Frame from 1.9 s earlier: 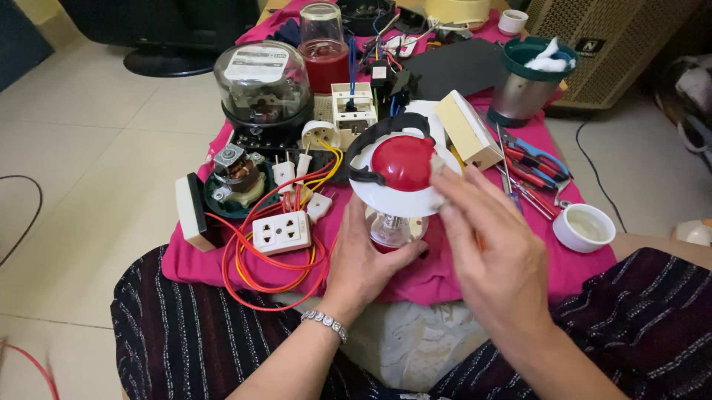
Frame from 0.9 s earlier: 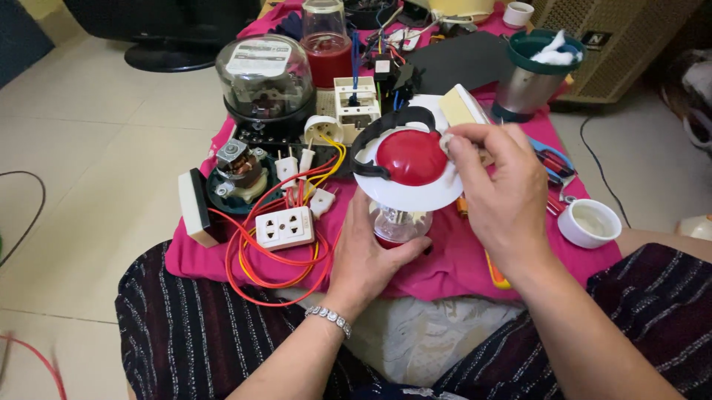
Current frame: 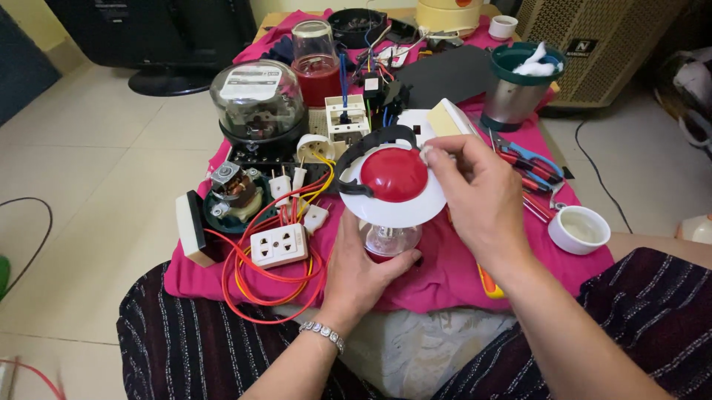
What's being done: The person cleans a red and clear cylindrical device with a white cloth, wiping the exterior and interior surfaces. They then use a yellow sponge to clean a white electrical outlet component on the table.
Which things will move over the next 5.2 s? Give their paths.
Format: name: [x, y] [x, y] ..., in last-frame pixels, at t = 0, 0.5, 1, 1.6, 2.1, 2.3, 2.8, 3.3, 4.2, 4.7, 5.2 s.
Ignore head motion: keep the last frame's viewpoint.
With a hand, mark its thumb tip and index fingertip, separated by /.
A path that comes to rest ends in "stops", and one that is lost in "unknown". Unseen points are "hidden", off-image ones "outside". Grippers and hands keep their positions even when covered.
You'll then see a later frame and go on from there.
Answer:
red and clear lantern with white rim: [392, 202] [391, 201] [391, 196] [390, 172] [355, 118] [291, 53] [251, 76] [246, 102] [264, 7] stops
small white cloth wad: [427, 153] [434, 200] [448, 188] [449, 173] [437, 185] [433, 194] [418, 209] [419, 209] [435, 203] [430, 201] [468, 185]
off-white power strip with dark base: [194, 228] [194, 228] [194, 228] [194, 228] [194, 228] [194, 228] [194, 228] [194, 228] [194, 228] [263, 208] [308, 133]
left hand: [423, 257]/[364, 192] [414, 257]/[369, 198] [420, 248]/[372, 195] [416, 223]/[393, 169] [390, 124]/[341, 102] [329, 50]/[273, 27] [285, 91]/[240, 80] [272, 123]/[239, 113] [253, 178]/[241, 195] [258, 209]/[251, 218] [317, 156]/[279, 135]
right hand: [433, 158]/[427, 150] [430, 216]/[431, 193] [454, 203]/[455, 187] [458, 172]/[448, 167] [453, 181]/[440, 179] [449, 193]/[437, 191] [440, 211]/[429, 209] [440, 211]/[429, 208] [449, 205]/[442, 202] [448, 199]/[439, 195] [479, 185]/[472, 179]

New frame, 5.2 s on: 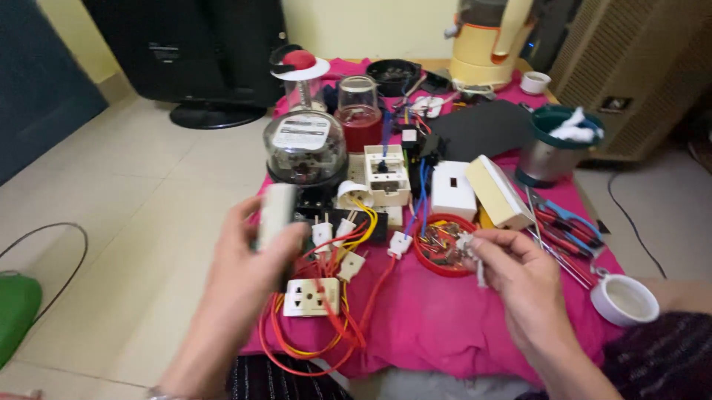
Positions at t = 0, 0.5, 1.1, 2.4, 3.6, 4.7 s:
small white cloth wad: [468, 244] [465, 235] [452, 247] hidden hidden hidden
off-white power strip with dark base: [278, 228] [409, 285] [405, 283] [399, 282] stops
cream-sided plastic electrical box: [498, 193] [498, 193] [498, 193] [452, 155] [477, 144] [477, 144]
white plastic box with rectangular slot: [453, 188] [453, 188] [453, 188] [453, 188] [406, 162] [420, 135]
left hand: [298, 230]/[263, 199] [406, 314]/[419, 257] [402, 310]/[398, 250] [405, 295]/[384, 243] [410, 298]/[386, 250] [409, 295]/[387, 248]
right hand: [480, 246]/[473, 236] [489, 224]/[480, 225] [461, 246]/[455, 231] [454, 174]/[478, 154] [409, 172]/[446, 162] [427, 154]/[459, 138]

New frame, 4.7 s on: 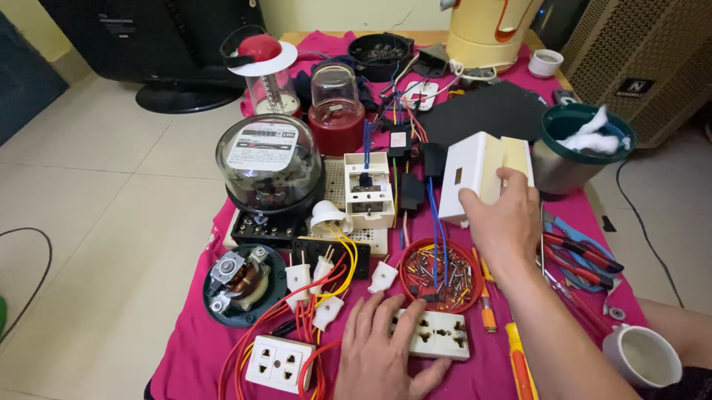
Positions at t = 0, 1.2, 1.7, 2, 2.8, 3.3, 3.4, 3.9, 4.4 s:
small white cloth wad: hidden hidden [462, 308] [490, 342] [466, 336] [466, 321] [439, 327] [435, 334] [428, 336]
off-white power strip with dark base: [432, 334] [432, 334] [432, 334] [432, 334] [438, 347] [440, 345] [425, 345] stops
white plastic box with rectangular slot: [469, 176] [462, 166] [481, 231] stops
left hand: [445, 358]/[421, 300] [444, 359]/[420, 302] [436, 373]/[411, 316] [431, 385]/[403, 319] [442, 397]/[408, 338] outside/[412, 337] [443, 398]/[413, 337] stops
right hand: [468, 191]/[504, 174] [456, 188]/[461, 180] [473, 322]/[457, 282] [503, 349]/[491, 315] [469, 349]/[473, 334] [472, 338]/[474, 328] [446, 341]/[446, 333] [443, 351]/[444, 345] [432, 352]/[433, 345]

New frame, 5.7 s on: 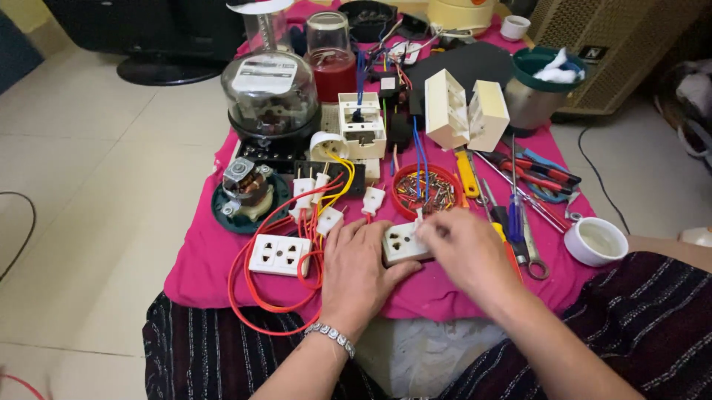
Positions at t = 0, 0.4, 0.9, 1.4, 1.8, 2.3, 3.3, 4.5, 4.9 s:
small white cloth wad: [422, 226] [412, 215] [408, 217] [484, 188] [481, 192] [474, 197] [483, 192] stops
off-white power strip with dark base: [405, 242] [405, 244] [401, 244] [423, 242] [417, 238] stops
open cream switch box with blue wires: [362, 123] [362, 123] [362, 123] [362, 123] [362, 123] [362, 123] [344, 104] [351, 106] [351, 106]
left hand: [419, 269]/[391, 228] [421, 270]/[393, 228] [420, 270]/[395, 227] [421, 272]/[392, 226] [418, 260]/[392, 210] [419, 259]/[392, 213] [411, 250]/[386, 209] [409, 247]/[382, 209] [406, 246]/[383, 207]
right hand: [427, 234]/[424, 235] [414, 225]/[417, 220] [408, 228]/[411, 224] [490, 185]/[496, 182] [481, 181]/[487, 182] [477, 183]/[475, 182] [389, 143]/[368, 112] [333, 160]/[311, 128] [339, 155]/[334, 139]

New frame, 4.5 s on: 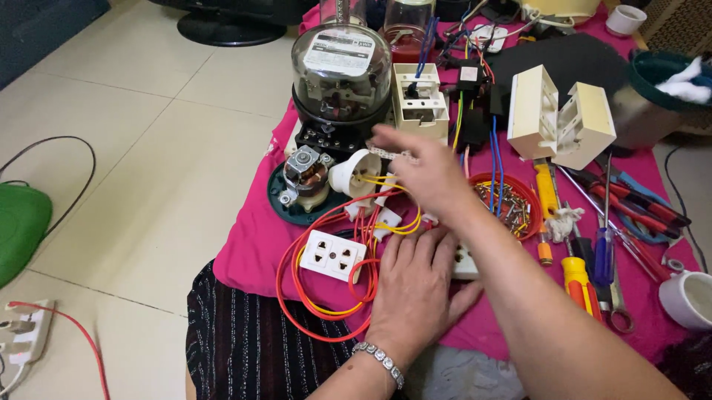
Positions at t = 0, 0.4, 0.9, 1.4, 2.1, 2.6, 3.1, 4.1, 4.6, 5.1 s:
flat yellow scouring pad: hidden hidden hidden hidden [476, 122] [504, 249] [477, 261] stops
left hand: [477, 280]/[452, 231] [474, 280]/[454, 231] [473, 282]/[454, 233] [476, 281]/[454, 230] [483, 285]/[450, 224] [487, 297]/[453, 245] stops
right hand: [401, 166]/[380, 125] [401, 156]/[397, 137] [396, 159]/[399, 145] [400, 153]/[400, 141] [501, 121]/[497, 89] [512, 247]/[513, 230] [474, 266]/[479, 249] [474, 267]/[479, 257] [476, 267]/[478, 258] [479, 264]/[481, 257]

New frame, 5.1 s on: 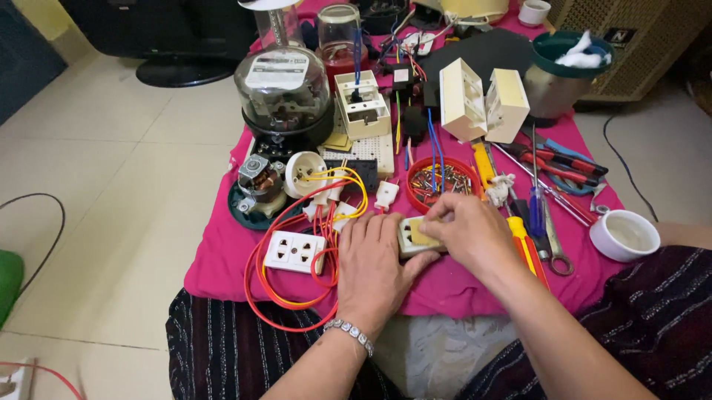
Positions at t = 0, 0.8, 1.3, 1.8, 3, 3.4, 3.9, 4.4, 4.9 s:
off-white power strip with dark base: [414, 237] [412, 237] [412, 237] [413, 237] [412, 236] [414, 236] [415, 238] [437, 231] [436, 231]
flat yellow scouring pad: [424, 232] [422, 233] [421, 230] [419, 228] [422, 236] [424, 230] [421, 231] [489, 207] [489, 207]
right hand: [425, 231]/[428, 226] [423, 230]/[432, 229] [421, 229]/[425, 221] [421, 228]/[424, 219] [424, 231]/[430, 231] [424, 224]/[432, 226] [424, 226]/[430, 225] [484, 202]/[486, 195] [483, 207]/[490, 196]

